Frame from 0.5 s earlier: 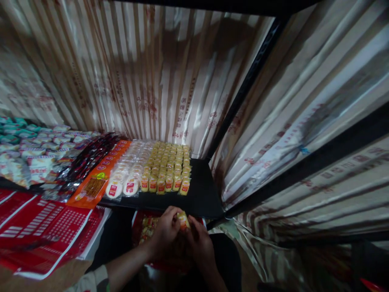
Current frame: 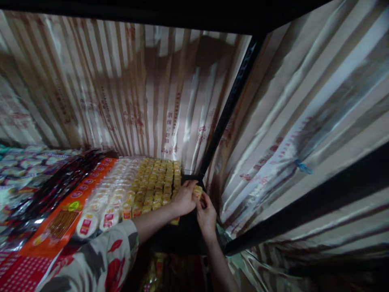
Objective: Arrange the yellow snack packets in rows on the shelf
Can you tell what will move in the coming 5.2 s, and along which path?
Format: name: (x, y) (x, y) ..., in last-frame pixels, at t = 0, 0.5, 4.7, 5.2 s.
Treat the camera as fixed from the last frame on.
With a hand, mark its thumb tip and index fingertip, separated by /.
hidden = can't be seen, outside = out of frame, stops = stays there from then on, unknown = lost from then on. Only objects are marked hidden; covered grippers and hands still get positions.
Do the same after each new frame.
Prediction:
yellow snack packet with red label: (198, 192) (189, 171) (183, 170) (183, 170)
left hand: (194, 194)/(199, 182) (192, 180)/(191, 176) (172, 174)/(171, 167) (174, 176)/(172, 168)
right hand: (197, 198)/(200, 192) (190, 175)/(190, 172) unknown

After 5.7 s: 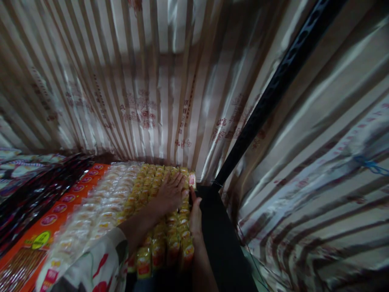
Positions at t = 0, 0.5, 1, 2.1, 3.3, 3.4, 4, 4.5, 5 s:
left hand: (187, 191)/(186, 179) (186, 190)/(184, 177) (186, 189)/(184, 177) outside/(206, 276) outside/(193, 265) outside/(194, 276) (180, 240)/(182, 233) (180, 218)/(181, 216) (183, 216)/(183, 214)
right hand: (200, 197)/(191, 187) (200, 196)/(189, 188) (200, 195)/(189, 186) (196, 219)/(196, 210) (192, 217)/(191, 217) (191, 217)/(190, 218) (193, 225)/(191, 219) (192, 231)/(190, 225) (191, 229)/(191, 220)

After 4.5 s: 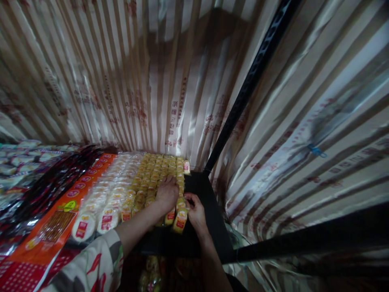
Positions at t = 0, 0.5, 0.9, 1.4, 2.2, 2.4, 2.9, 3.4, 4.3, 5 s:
yellow snack packet with red label: (180, 222) (180, 222) (180, 222) (180, 227) (179, 234) (179, 234) (179, 234) (178, 235) (175, 237) (176, 234)
left hand: (176, 190)/(177, 190) (178, 189)/(178, 188) (180, 189)/(180, 189) (179, 223)/(180, 226) (178, 198)/(179, 197) (179, 198)/(180, 196) (181, 200)/(181, 196) (186, 237)/(187, 234) (175, 242)/(173, 237) (179, 239)/(177, 235)
right hand: (185, 201)/(184, 197) (184, 199)/(184, 193) (184, 196)/(184, 189) (183, 197)/(185, 196) (183, 197)/(185, 198) (187, 196)/(184, 197) (181, 205)/(182, 195) (181, 206)/(182, 197) (179, 207)/(183, 203) (188, 218)/(187, 217)

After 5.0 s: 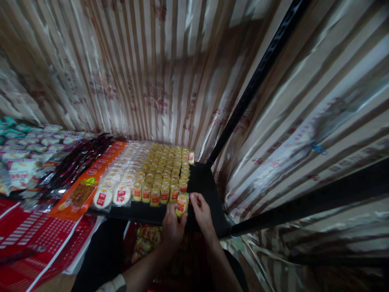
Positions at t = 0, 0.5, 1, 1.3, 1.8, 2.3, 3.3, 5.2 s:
yellow snack packet with red label: (181, 205) (191, 193) (184, 192) (183, 191) (183, 191) (183, 192) (181, 191) (184, 193)
left hand: (182, 213)/(180, 209) (180, 212)/(182, 202) (177, 213)/(183, 202) (178, 211)/(184, 200) (177, 213)/(183, 200) (181, 266)/(181, 244) (170, 259)/(178, 250) (147, 246)/(148, 239)
right hand: (191, 197)/(190, 197) (190, 195)/(191, 188) (185, 193)/(187, 184) (186, 194)/(186, 185) (185, 195)/(187, 187) (183, 200)/(188, 188) (180, 195)/(188, 186) unknown

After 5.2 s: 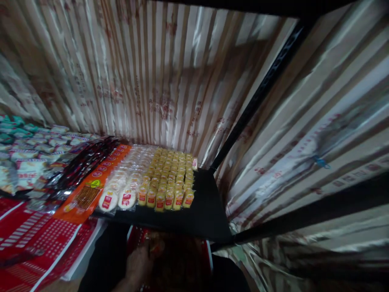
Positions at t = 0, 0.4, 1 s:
yellow snack packet with red label: (155, 245) (181, 246) (210, 210)
left hand: (149, 253)/(150, 245) (177, 253)/(174, 250) (207, 220)/(206, 217)

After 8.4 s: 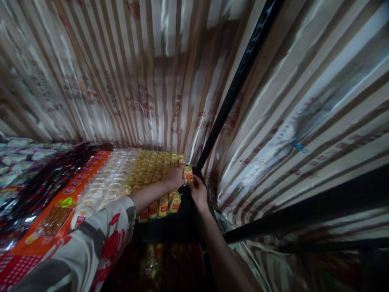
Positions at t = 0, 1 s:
yellow snack packet with red label: (188, 174) (183, 168)
right hand: (190, 181)/(190, 176) (184, 175)/(185, 169)

